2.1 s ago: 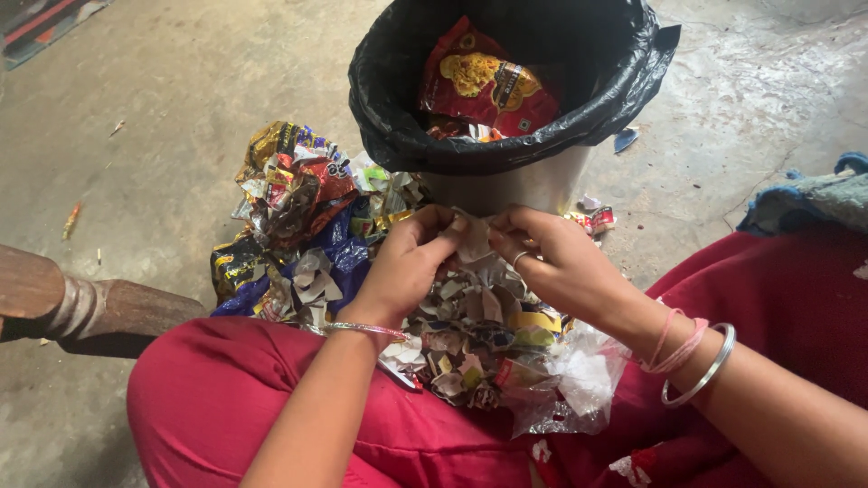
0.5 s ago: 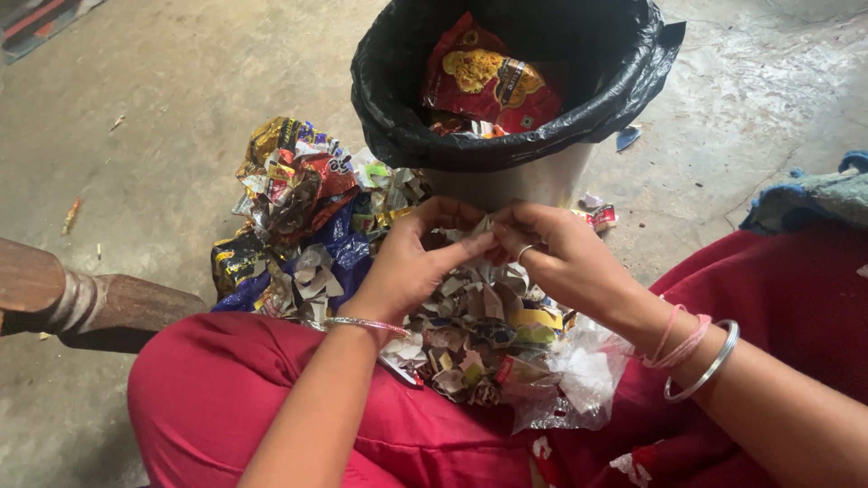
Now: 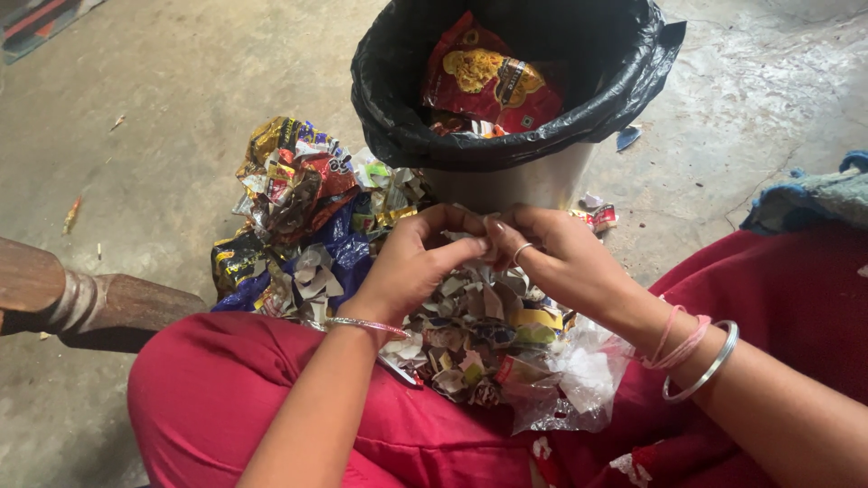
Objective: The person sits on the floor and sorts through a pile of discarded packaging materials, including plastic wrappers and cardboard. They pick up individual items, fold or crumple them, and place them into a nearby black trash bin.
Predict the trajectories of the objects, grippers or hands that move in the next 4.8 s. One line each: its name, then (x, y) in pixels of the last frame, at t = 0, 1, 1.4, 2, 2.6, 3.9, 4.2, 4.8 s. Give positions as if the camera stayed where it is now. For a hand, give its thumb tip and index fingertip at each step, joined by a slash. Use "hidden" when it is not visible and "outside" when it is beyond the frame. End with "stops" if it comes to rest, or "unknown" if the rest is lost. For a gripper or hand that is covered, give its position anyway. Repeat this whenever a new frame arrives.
pale cardboard scraps: (486, 233) (482, 230) (484, 229) (482, 230) (479, 238) (481, 235) (458, 257) (464, 249)
left hand: (480, 243)/(482, 232) (475, 246)/(482, 237) (477, 246)/(473, 233) (485, 236)/(479, 239) (475, 233)/(471, 225) (485, 222)/(504, 234) (447, 210)/(463, 232) (441, 221)/(469, 252)
right hand: (494, 229)/(490, 244) (490, 237)/(484, 247) (495, 245)/(485, 239) (512, 260)/(487, 234) (507, 248)/(498, 232) (484, 259)/(511, 260) (478, 267)/(490, 263) (494, 253)/(479, 242)

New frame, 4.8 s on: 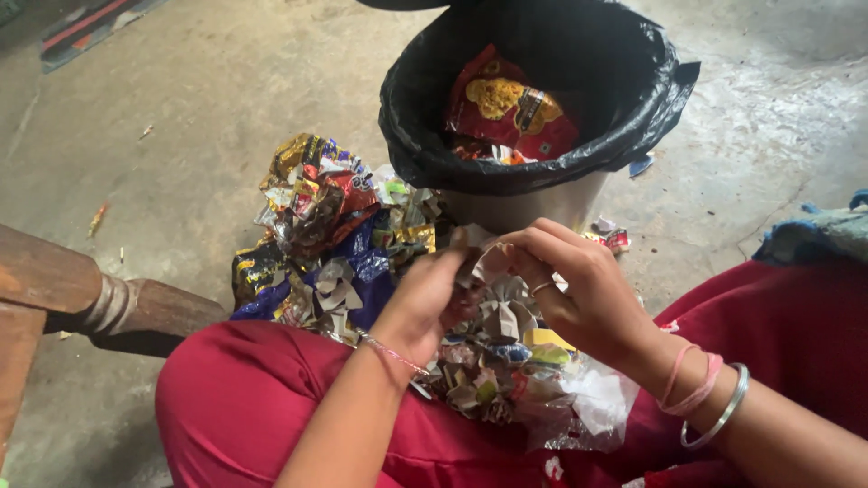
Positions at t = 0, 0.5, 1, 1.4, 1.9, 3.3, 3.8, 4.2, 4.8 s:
pale cardboard scraps: (481, 258) (488, 265) (443, 71) hidden hidden hidden hidden hidden hidden
small gold foil wrapper: (412, 240) (412, 240) (417, 246) (420, 250) (423, 254) hidden (412, 242) stops
left hand: (459, 229)/(485, 260) (485, 244)/(500, 257) (426, 61)/(427, 70) (549, 86)/(546, 57) (403, 214)/(376, 189) (490, 290)/(469, 220) (494, 283)/(496, 265) (494, 264)/(492, 254) (484, 239)/(499, 253)
right hand: (512, 263)/(498, 252) (509, 260)/(509, 222) (517, 269)/(510, 244) (520, 273)/(513, 254) (520, 279)/(511, 247) (520, 268)/(512, 232) (528, 289)/(511, 243) (524, 269)/(512, 243) (508, 282)/(515, 282)

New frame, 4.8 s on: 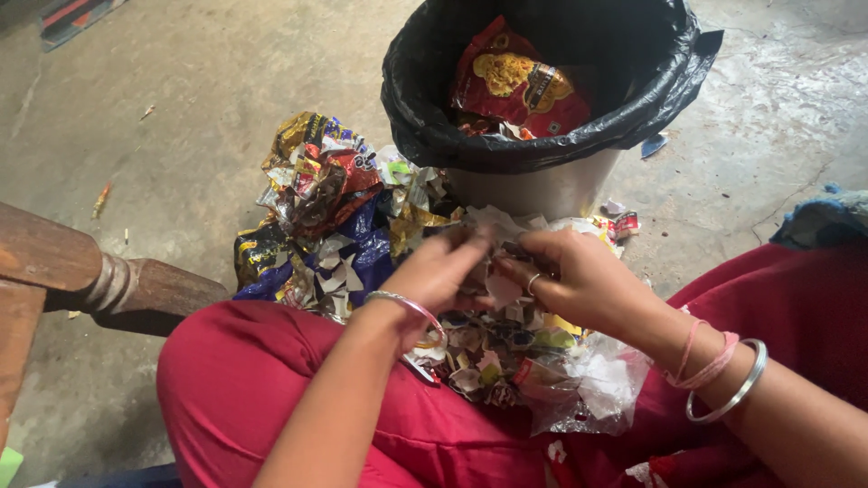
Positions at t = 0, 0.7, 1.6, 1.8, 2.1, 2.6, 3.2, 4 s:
crumpled brown and white packaging scraps: (496, 266) (474, 243) (487, 253) (493, 256) (475, 257) (476, 262) (463, 49) (575, 111)
left hand: (486, 228)/(501, 242) (453, 240)/(467, 245) (492, 237)/(480, 232) (507, 240)/(499, 234) (463, 220)/(474, 237) (465, 228)/(500, 243) (425, 4)/(443, 14) (469, 253)/(467, 232)
right hand: (511, 272)/(518, 273) (481, 258)/(479, 262) (512, 266)/(514, 265) (520, 272)/(515, 260) (500, 267)/(490, 257) (483, 267)/(468, 243) (524, 249)/(512, 239) (499, 293)/(502, 253)

